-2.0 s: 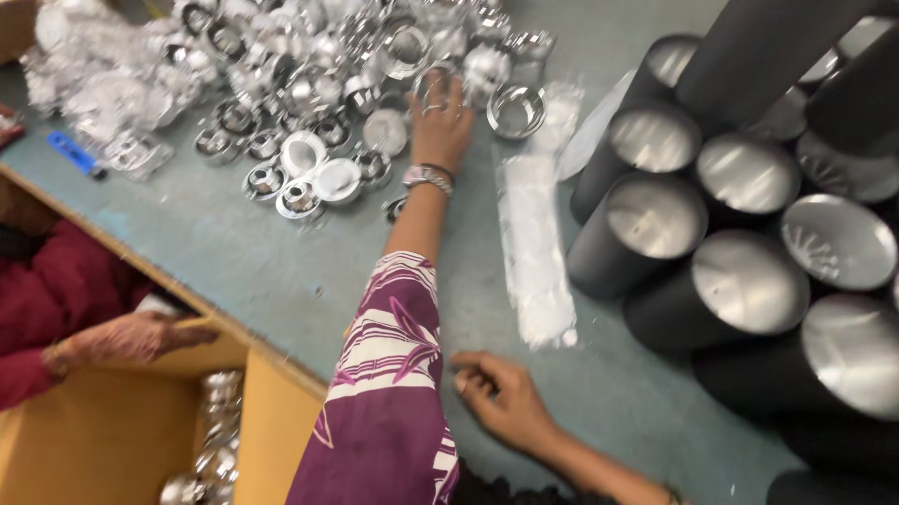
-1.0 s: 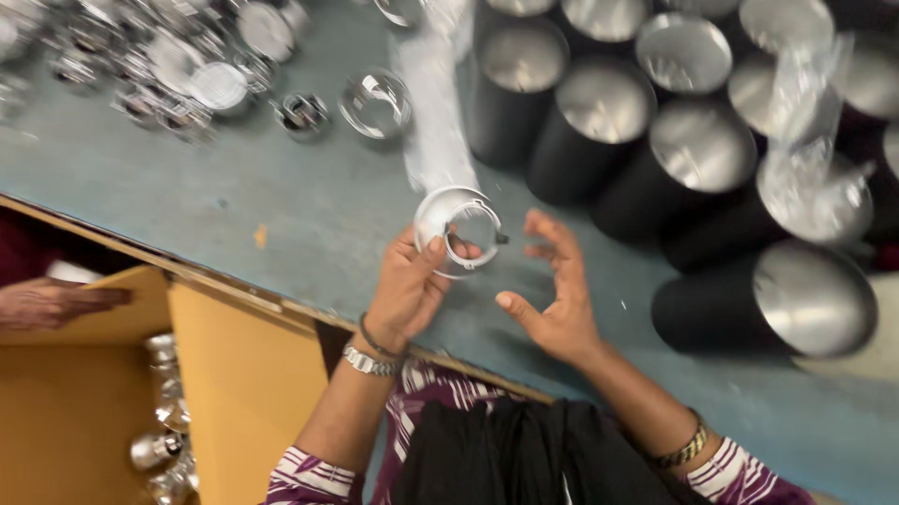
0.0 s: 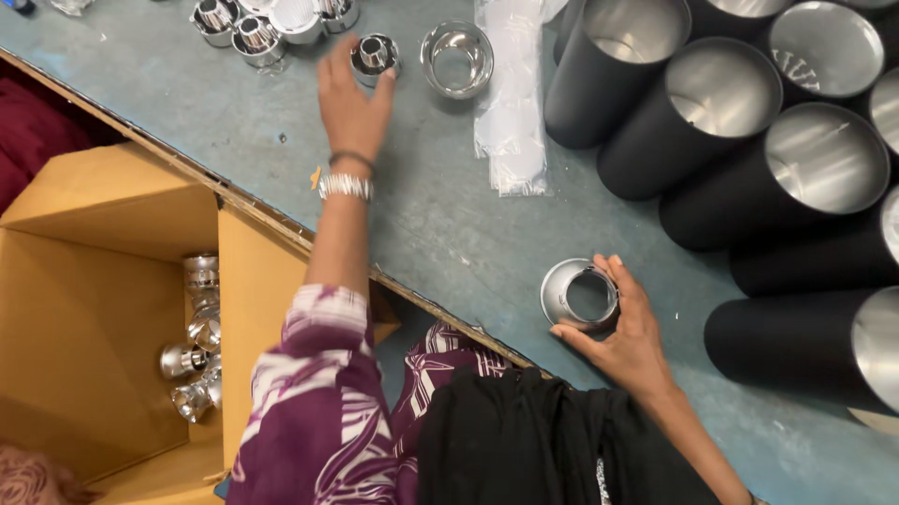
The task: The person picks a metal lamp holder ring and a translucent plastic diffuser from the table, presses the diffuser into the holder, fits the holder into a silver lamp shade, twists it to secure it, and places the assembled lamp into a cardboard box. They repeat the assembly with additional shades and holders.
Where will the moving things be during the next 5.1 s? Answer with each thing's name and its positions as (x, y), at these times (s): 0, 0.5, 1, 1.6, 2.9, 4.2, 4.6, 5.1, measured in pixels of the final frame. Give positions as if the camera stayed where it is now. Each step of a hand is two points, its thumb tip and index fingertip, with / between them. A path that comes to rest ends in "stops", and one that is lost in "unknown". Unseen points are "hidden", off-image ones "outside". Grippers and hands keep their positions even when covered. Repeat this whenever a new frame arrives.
round chrome lamp holder: (374, 59) (468, 191) (531, 292) stops
clear plastic sleeve of diffuser discs: (513, 98) (513, 98) (511, 94) (553, 211) (543, 230) (518, 178) (518, 181) (526, 185)
left hand: (395, 58)/(355, 13) (487, 217)/(468, 160) (508, 121)/(488, 116) (514, 217)/(515, 216) (523, 208)/(522, 194) (513, 207)/(516, 206) (513, 209)/(520, 209) (524, 208)/(527, 210)
right hand: (555, 331)/(616, 254) (570, 345)/(628, 266) (578, 324)/(626, 270) (559, 232)/(573, 193) (545, 201)/(563, 123) (534, 211)/(543, 137) (538, 206)/(541, 140) (542, 212)/(551, 135)

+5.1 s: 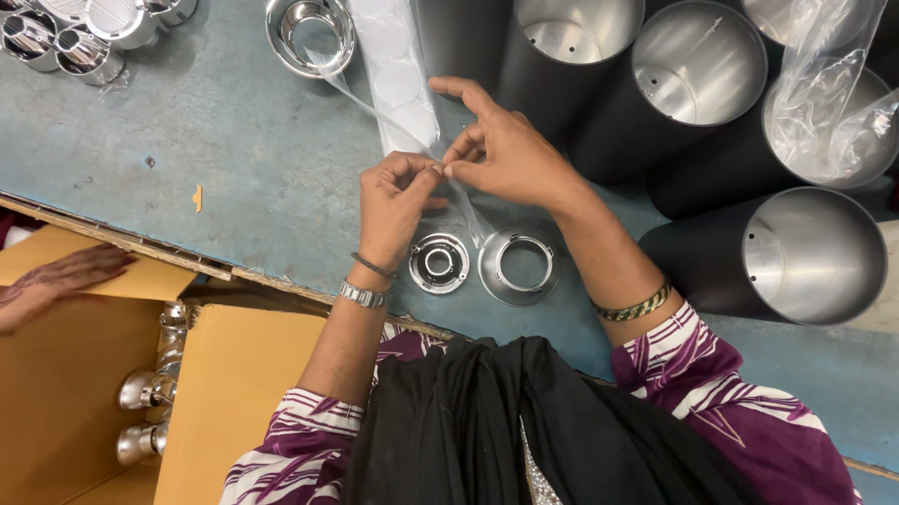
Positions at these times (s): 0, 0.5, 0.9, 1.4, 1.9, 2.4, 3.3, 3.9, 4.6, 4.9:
clear plastic sleeve of diffuser discs: (419, 144) (418, 145) (417, 146) (409, 131) (406, 130) (409, 130) (416, 116) (440, 144) (438, 156) (440, 144)
left hand: (434, 168)/(439, 169) (439, 169)/(442, 170) (430, 167)/(442, 170) (445, 173)/(445, 171) (446, 176)/(444, 168) (464, 182)/(442, 172) (461, 226)/(440, 219) (431, 198)/(431, 210) (410, 201)/(419, 200) (416, 210)/(428, 211)
right hand: (448, 169)/(437, 83) (452, 168)/(434, 87) (455, 184)/(429, 90) (461, 165)/(443, 91) (457, 165)/(443, 87) (458, 164)/(446, 89) (465, 136)/(465, 63) (466, 195)/(431, 155) (442, 180)/(440, 172) (447, 186)/(446, 177)

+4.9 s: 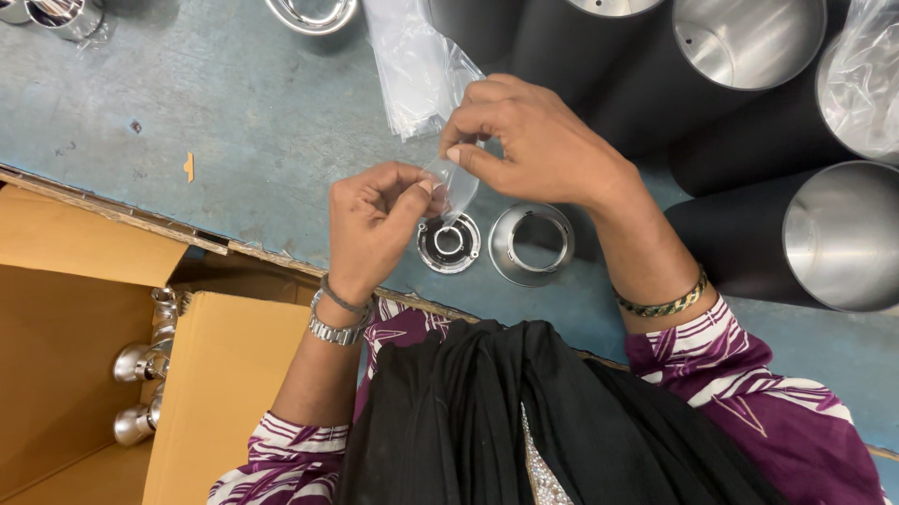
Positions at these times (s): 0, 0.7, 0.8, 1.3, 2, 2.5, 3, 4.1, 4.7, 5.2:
clear plastic sleeve of diffuser discs: (449, 112) (443, 106) (442, 101) (440, 84) (450, 93) (450, 95) (447, 97) (436, 106) (425, 117) (420, 122)
left hand: (423, 183)/(435, 185) (421, 172)/(433, 173) (416, 160)/(429, 162) (458, 159)/(470, 152) (468, 154)/(473, 151) (470, 151)/(473, 149) (463, 161)/(472, 153) (461, 151)/(469, 150) (468, 150)/(470, 143) (467, 151)/(473, 140)
right hand: (456, 158)/(455, 149) (451, 149)/(461, 131) (457, 161)/(466, 146) (483, 156)/(482, 148) (482, 159)/(484, 143) (485, 153)/(483, 141) (481, 157)/(483, 141) (477, 141)/(478, 130) (483, 141)/(478, 129) (485, 143)/(478, 127)

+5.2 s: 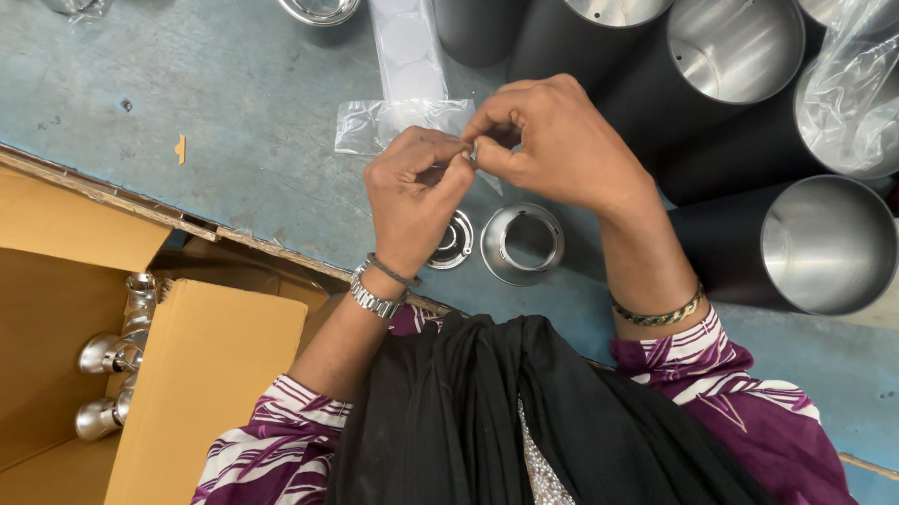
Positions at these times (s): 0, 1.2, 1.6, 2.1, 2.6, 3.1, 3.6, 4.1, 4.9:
clear plastic sleeve of diffuser discs: (419, 123) (423, 137) (432, 144) (435, 148) (439, 148) (439, 144) (435, 139) (450, 137) (453, 144)
left hand: (463, 154)/(469, 143) (470, 151)/(475, 156) (493, 163)/(499, 165) (502, 171)/(506, 171) (506, 171)/(510, 171) (510, 187)/(505, 186) (498, 197)/(495, 194) (503, 199)/(499, 201) (505, 198)/(496, 184)
right hand: (481, 147)/(475, 131) (524, 162)/(511, 133) (525, 207)/(533, 167) (531, 204)/(540, 164) (526, 205)/(541, 157) (527, 195)/(554, 151) (510, 202)/(535, 165) (518, 203)/(540, 149) (516, 201)/(541, 158)

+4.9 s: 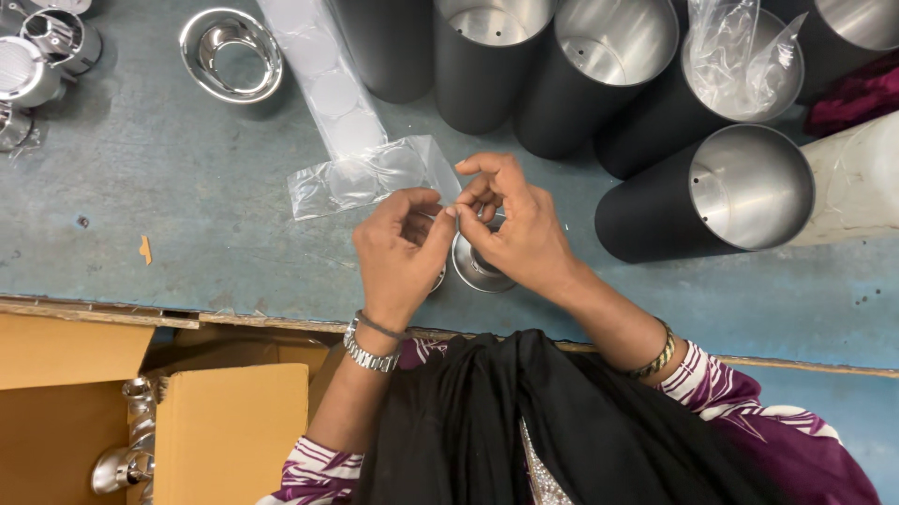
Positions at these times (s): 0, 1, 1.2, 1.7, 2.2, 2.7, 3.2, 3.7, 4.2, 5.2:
clear plastic sleeve of diffuser discs: (386, 174) (387, 175) (386, 175) (398, 188) (422, 209) (417, 235) (412, 239) (418, 244) (429, 176) (447, 183)
left hand: (448, 210)/(436, 199) (448, 208)/(434, 216) (426, 186)/(423, 200) (460, 210)/(457, 212) (444, 226)/(441, 235) (443, 248)/(437, 220) (447, 273)/(441, 255) (433, 282)/(447, 268) (422, 201)/(429, 191) (453, 187)/(442, 190)
right hand: (459, 210)/(468, 166) (467, 198)/(478, 145) (466, 202)/(478, 147) (475, 218)/(489, 161) (505, 212)/(515, 180) (484, 264)/(480, 257) (471, 269)/(477, 252) (476, 263)/(465, 243) (481, 178)/(475, 159) (475, 181)/(474, 138)

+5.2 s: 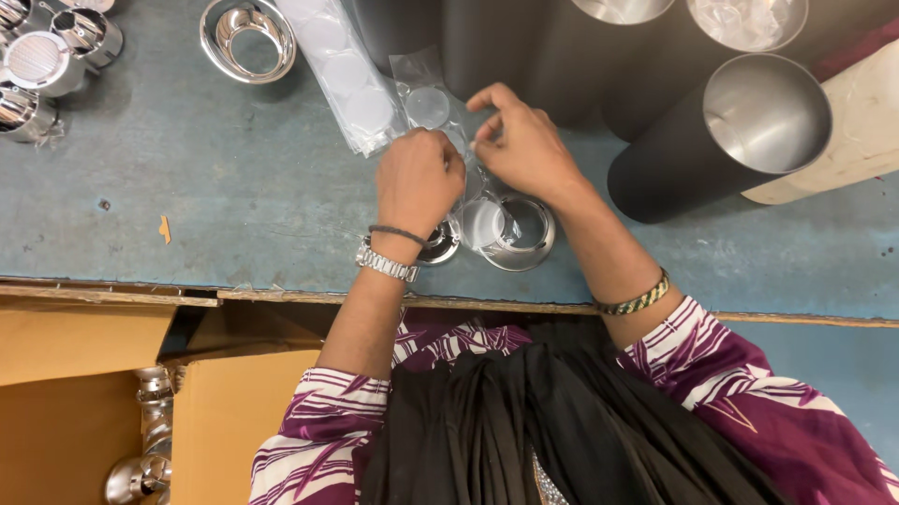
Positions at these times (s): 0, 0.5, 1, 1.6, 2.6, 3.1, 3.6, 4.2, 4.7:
clear plastic sleeve of diffuser discs: (452, 151) (451, 151) (433, 156) (434, 159) (435, 152) (442, 157) (429, 155) (401, 150) (396, 142)
left hand: (458, 155)/(447, 159) (452, 157)/(447, 161) (357, 119)/(369, 138) (408, 118)/(408, 126) (383, 121)/(364, 114) (381, 100)/(377, 108) (337, 133)/(339, 145) (321, 119)/(328, 118) (325, 125)/(329, 114)
right hand: (479, 146)/(476, 105) (467, 144)/(470, 98) (441, 139)/(436, 90) (424, 127)/(422, 83) (446, 115)/(438, 79) unknown

